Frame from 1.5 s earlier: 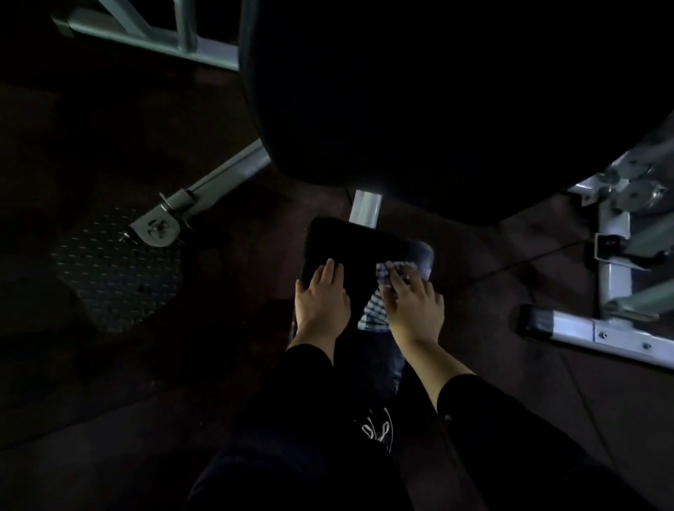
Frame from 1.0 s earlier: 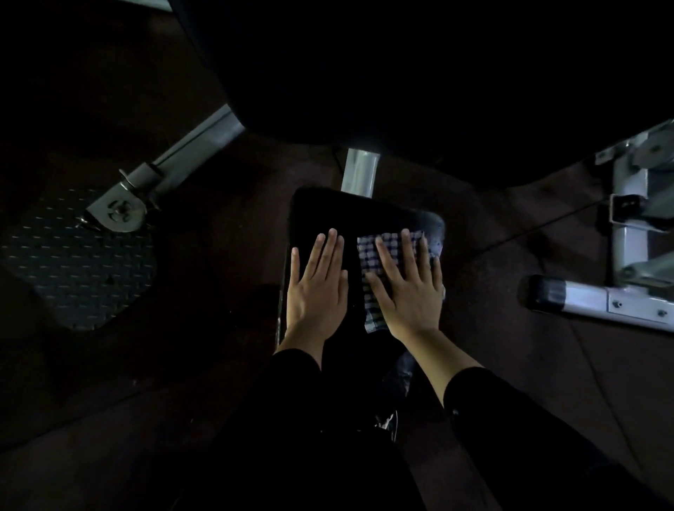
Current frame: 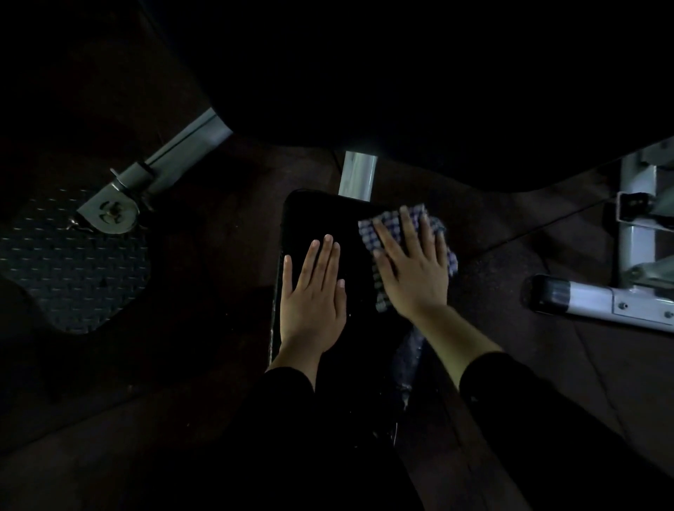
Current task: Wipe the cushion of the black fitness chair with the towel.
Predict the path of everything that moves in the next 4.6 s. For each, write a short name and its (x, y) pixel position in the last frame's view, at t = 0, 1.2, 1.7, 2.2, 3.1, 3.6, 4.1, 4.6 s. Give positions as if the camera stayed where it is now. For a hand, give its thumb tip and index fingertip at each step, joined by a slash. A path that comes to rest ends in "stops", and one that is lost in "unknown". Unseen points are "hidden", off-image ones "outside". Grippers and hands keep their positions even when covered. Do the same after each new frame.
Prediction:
blue and white checkered towel: (402, 251) (399, 259) (375, 232) (346, 243) (348, 208) (368, 223) (386, 288) (397, 332)
left hand: (337, 279)/(328, 243) (333, 293)/(323, 258) (322, 312)/(305, 276) (322, 313)/(294, 279) (322, 312)/(293, 278) (323, 313)/(296, 278) (320, 314)/(297, 279) (325, 338)/(303, 301)
right hand: (381, 251)/(383, 219) (373, 266)/(375, 232) (343, 235)/(345, 202) (325, 263)/(313, 234) (321, 206)/(317, 182) (340, 227)/(332, 201) (353, 297)/(357, 261) (365, 337)/(370, 300)

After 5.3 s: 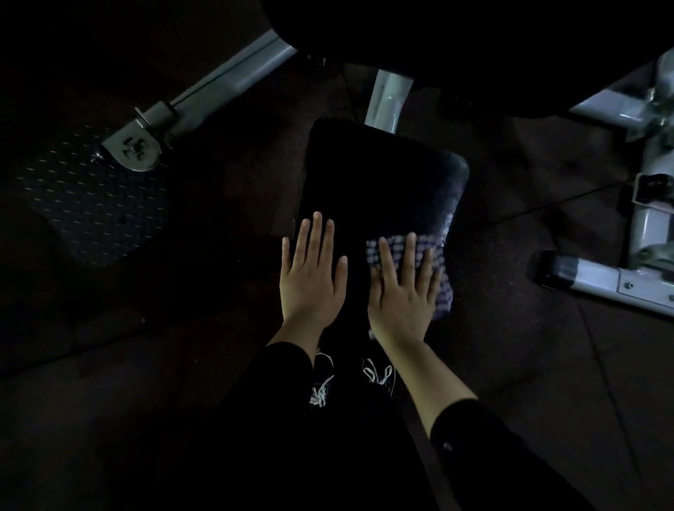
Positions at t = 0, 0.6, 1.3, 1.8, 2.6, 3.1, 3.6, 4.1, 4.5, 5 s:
blue and white checkered towel: (406, 274) (402, 259) (387, 263) (345, 206) (337, 244) (336, 234) (346, 227) (330, 258) (322, 279) (349, 322)
left hand: (340, 256)/(323, 221) (340, 256)/(323, 221) (322, 281)/(295, 248) (313, 283)/(280, 257) (303, 285)/(282, 260) (301, 284)/(281, 260) (301, 285)/(283, 260) (367, 243)/(337, 204) (362, 289)/(335, 242) (388, 344)/(373, 297)
right hand: (376, 273)/(387, 240) (365, 260)/(374, 227) (351, 274)/(353, 240) (314, 225)/(306, 196) (314, 272)/(299, 243) (310, 260)/(298, 231) (315, 252)/(308, 223) (400, 241)/(405, 210) stops

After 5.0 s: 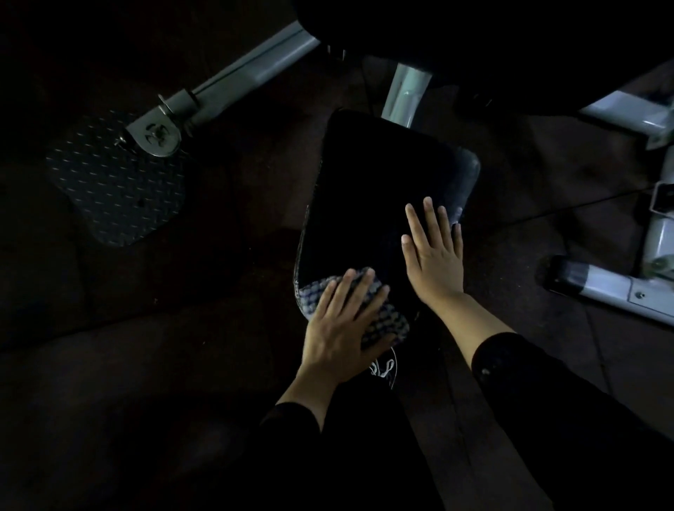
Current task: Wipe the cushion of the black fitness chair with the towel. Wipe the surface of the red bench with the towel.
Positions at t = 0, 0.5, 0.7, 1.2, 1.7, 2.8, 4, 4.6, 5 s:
blue and white checkered towel: (354, 308) (355, 282) (345, 315) (354, 285) (355, 251) (370, 247) outside hidden hidden
left hand: (391, 331)/(379, 285) (396, 293)/(371, 252) (378, 328)/(358, 286) (393, 298)/(373, 257) (393, 256)/(372, 215) (330, 254)/(313, 221) unknown
right hand: (408, 237)/(414, 204) (407, 237)/(413, 204) (407, 237)/(413, 205) (407, 237)/(413, 204) (412, 237)/(415, 206) (372, 250)/(374, 217) outside unknown

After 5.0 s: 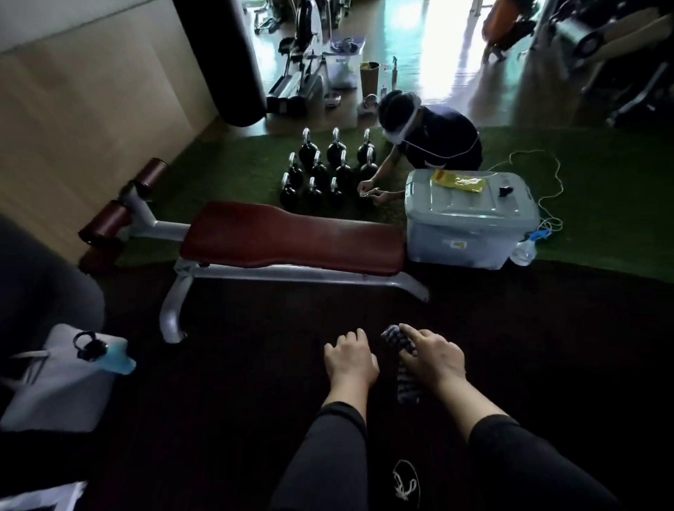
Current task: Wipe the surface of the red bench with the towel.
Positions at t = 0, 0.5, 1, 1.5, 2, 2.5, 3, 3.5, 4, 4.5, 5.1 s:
blue and white checkered towel: (404, 360) (400, 261) (387, 230) (372, 247) (375, 249) (382, 249) (377, 259) (371, 256) (374, 252) (381, 248) (370, 239)
left hand: (370, 351)/(357, 325) (367, 255)/(355, 243) (364, 226)/(356, 218) (356, 243)/(352, 233) (357, 243)/(353, 232) (356, 245)/(353, 234) (352, 247)/(353, 237) (351, 247)/(353, 238) (351, 247)/(353, 237) (352, 245)/(352, 236) (351, 239)/(349, 229)
right hand: (400, 347)/(400, 318) (396, 250)/(395, 235) (384, 225)/(383, 214) (371, 243)/(368, 237) (372, 249)/(363, 241) (374, 250)/(369, 241) (369, 263)/(362, 256) (362, 260)/(356, 250) (365, 254)/(359, 244) (375, 250)/(367, 243) (361, 244)/(355, 236)

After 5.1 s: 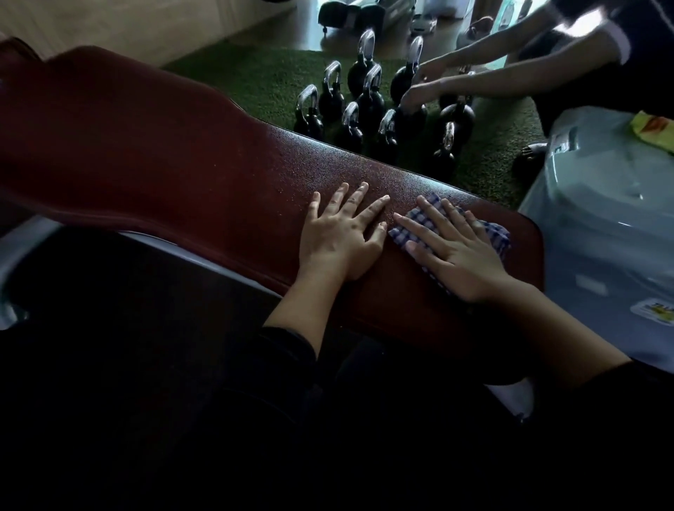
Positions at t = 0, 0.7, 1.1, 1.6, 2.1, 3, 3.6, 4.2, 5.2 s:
blue and white checkered towel: (448, 236) (460, 229) (495, 224) (490, 219) (467, 249) (357, 235) (357, 234) (352, 238) (309, 264)
left hand: (383, 220)/(386, 188) (385, 220)/(383, 187) (384, 219)/(381, 186) (384, 221)/(382, 187) (379, 221)/(378, 189) (285, 223)/(291, 195) (284, 229)/(287, 195) (273, 225)/(278, 192) (251, 216)/(264, 188)
right hand: (411, 245)/(397, 212) (415, 231)/(411, 201) (457, 224)/(451, 197) (455, 199)/(451, 180) (428, 258)/(419, 219) (317, 251)/(318, 201) (316, 250)/(315, 202) (312, 256)/(309, 209) (275, 299)/(263, 257)

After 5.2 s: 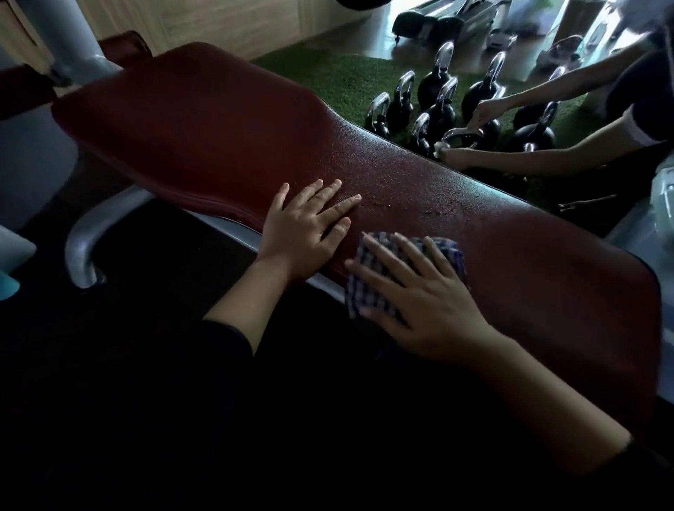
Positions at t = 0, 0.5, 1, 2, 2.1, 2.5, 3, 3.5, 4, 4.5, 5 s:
blue and white checkered towel: (402, 276) (401, 268) (454, 235) (484, 205) (460, 204) (475, 189) (431, 172) (450, 186) (437, 181) (427, 177) (412, 165)
left hand: (346, 219)/(358, 193) (347, 218)/(358, 193) (368, 197)/(373, 171) (376, 184)/(382, 159) (376, 184)/(383, 159) (375, 183)/(381, 158) (374, 183)/(379, 157) (375, 184)/(378, 160) (365, 181)/(369, 155) (362, 180)/(366, 154) (358, 174)/(360, 144)
right hand: (365, 306)/(353, 262) (363, 295)/(350, 254) (425, 254)/(405, 220) (455, 211)/(449, 184) (428, 216)/(420, 185) (454, 179)/(453, 163) (412, 162)/(412, 144) (413, 187)/(415, 163) (407, 188)/(413, 161) (405, 183)/(416, 163) (392, 168)/(404, 141)

